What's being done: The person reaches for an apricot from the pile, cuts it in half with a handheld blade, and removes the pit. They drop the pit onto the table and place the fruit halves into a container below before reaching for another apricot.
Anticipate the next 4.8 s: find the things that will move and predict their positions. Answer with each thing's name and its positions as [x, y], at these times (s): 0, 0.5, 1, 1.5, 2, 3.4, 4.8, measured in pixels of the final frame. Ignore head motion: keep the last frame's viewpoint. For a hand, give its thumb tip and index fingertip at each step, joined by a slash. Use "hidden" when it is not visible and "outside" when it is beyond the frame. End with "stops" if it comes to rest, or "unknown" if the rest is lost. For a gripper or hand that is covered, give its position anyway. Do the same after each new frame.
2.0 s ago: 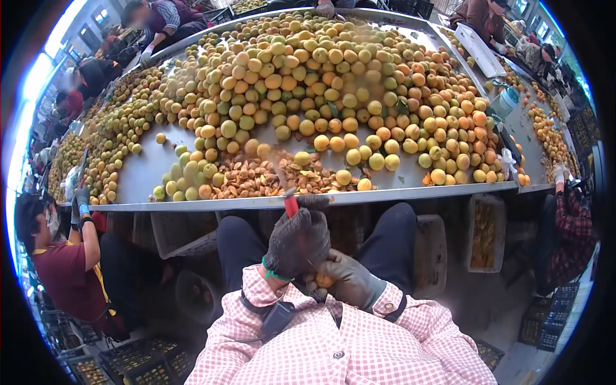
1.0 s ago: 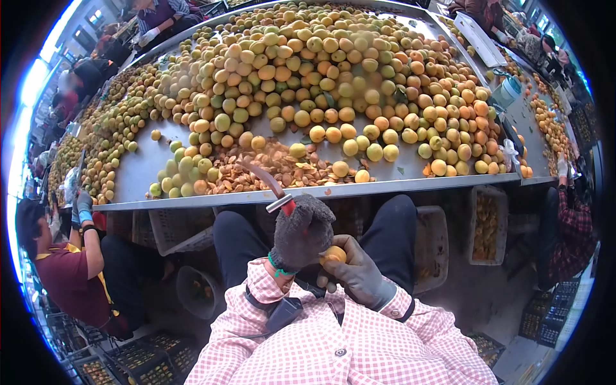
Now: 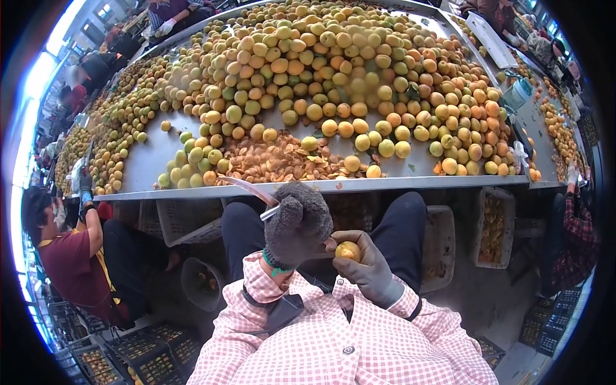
red-handled curved knife: [274, 205] [286, 205] [315, 195] [301, 192] [293, 194] [246, 214] [221, 215]
yellow-orange apricot: [347, 252] [347, 256] [346, 261] [347, 259] [344, 263] [329, 239] hidden
left hand: [291, 205]/[313, 210] [311, 201]/[321, 212] [338, 197]/[347, 211] [324, 188]/[337, 200] [314, 181]/[329, 193] [251, 200]/[257, 211] [229, 205]/[237, 211]
right hand: [335, 260]/[336, 238] [334, 264]/[335, 244] [336, 270]/[337, 252] [336, 257]/[341, 241] [327, 260]/[339, 240] [323, 222]/[316, 222] [353, 153]/[357, 134]

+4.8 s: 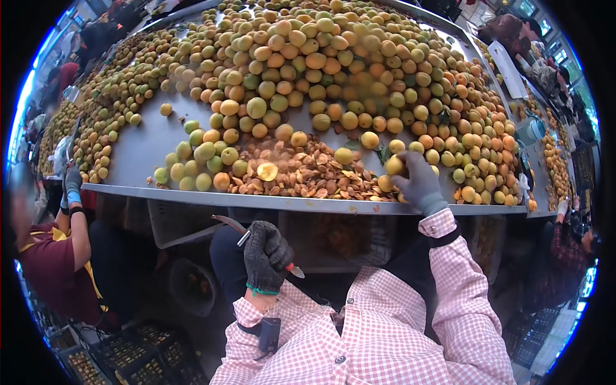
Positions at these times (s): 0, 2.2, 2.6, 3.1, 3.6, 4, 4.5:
red-handled curved knife: [248, 236] [258, 247] [311, 246] [317, 241] [392, 266] [404, 277] [409, 277]
yellow apricot: [397, 147] [397, 147] [402, 148] [403, 182] [415, 253] [420, 282] [427, 287]
left hand: [258, 225]/[269, 232] [268, 244]/[280, 246] [327, 247]/[333, 247] [343, 242]/[342, 239] [400, 288]/[396, 275] [394, 288]/[399, 272] [414, 300]/[409, 284]
right hand: [394, 175]/[400, 156] [318, 272]/[315, 262] [397, 145]/[399, 131] [397, 195]/[397, 165] [411, 253]/[405, 244] [402, 292]/[411, 269] [414, 303]/[419, 278]

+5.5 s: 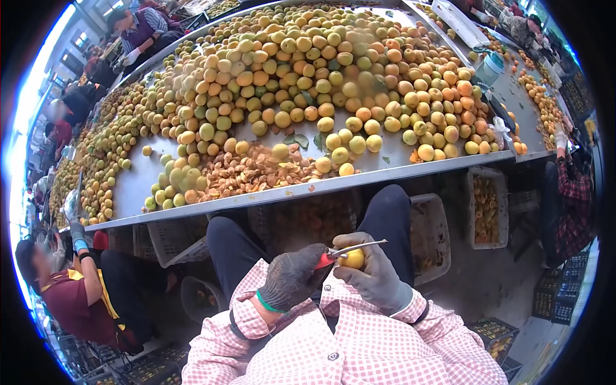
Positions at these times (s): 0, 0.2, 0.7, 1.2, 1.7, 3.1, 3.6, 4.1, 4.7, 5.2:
red-handled curved knife: [329, 257] [329, 263] [344, 237] [337, 227] [330, 256] [339, 242] [318, 239] [334, 239] [330, 252] [337, 241]
yellow apricot: [352, 259] [352, 264] [363, 239] [402, 226] [387, 249] [373, 233] [366, 229] [380, 227] [381, 239] [376, 232]
left hand: [331, 269]/[328, 251] [328, 274]/[327, 257] [351, 264]/[348, 232] [345, 253]/[348, 233] [343, 270]/[333, 249] [335, 247]/[335, 232] [335, 254]/[332, 243] [348, 255]/[343, 221] [329, 257]/[336, 232] [332, 241]/[338, 225]
right hand: [335, 274]/[340, 243] [336, 278]/[340, 249] [347, 251]/[353, 229] [389, 239]/[395, 204] [375, 269]/[380, 231] [378, 241]/[364, 217] [368, 249]/[354, 204] [364, 245]/[371, 210] [359, 257]/[375, 217] [350, 242]/[370, 204]

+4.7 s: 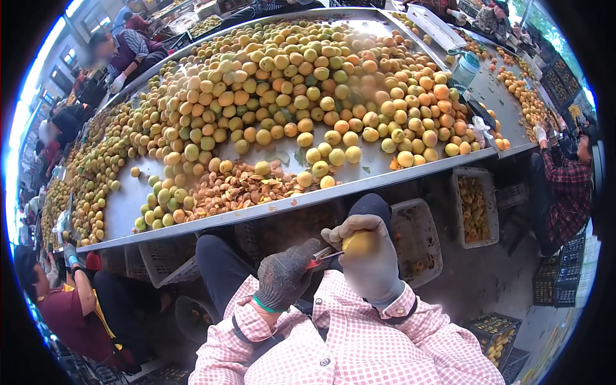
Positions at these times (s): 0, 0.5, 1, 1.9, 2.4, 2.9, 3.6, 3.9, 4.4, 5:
red-handled curved knife: [314, 262] [320, 251] [318, 258] [307, 244] [276, 234] [291, 230] [288, 236] [279, 210] [275, 211] [239, 218]
yellow apricot: [358, 244] [353, 238] [344, 240] [329, 231] [335, 201] [314, 229] [305, 234] [300, 233] [319, 224] [296, 277]
left hand: [313, 267]/[318, 242] [316, 252]/[320, 236] [333, 263]/[328, 244] [330, 257]/[321, 230] [300, 235]/[291, 216] [322, 255]/[295, 196] [320, 248]/[318, 211] [290, 213]/[305, 217] [291, 219]/[278, 196] [252, 213]/[269, 193]
right hand: [339, 263]/[352, 225] [330, 250]/[346, 213] [325, 258]/[327, 225] [309, 252]/[314, 217] [343, 197]/[328, 189] [316, 220]/[307, 218] [324, 215]/[303, 222] [302, 219]/[299, 218] [321, 213]/[311, 206] [285, 254]/[276, 262]

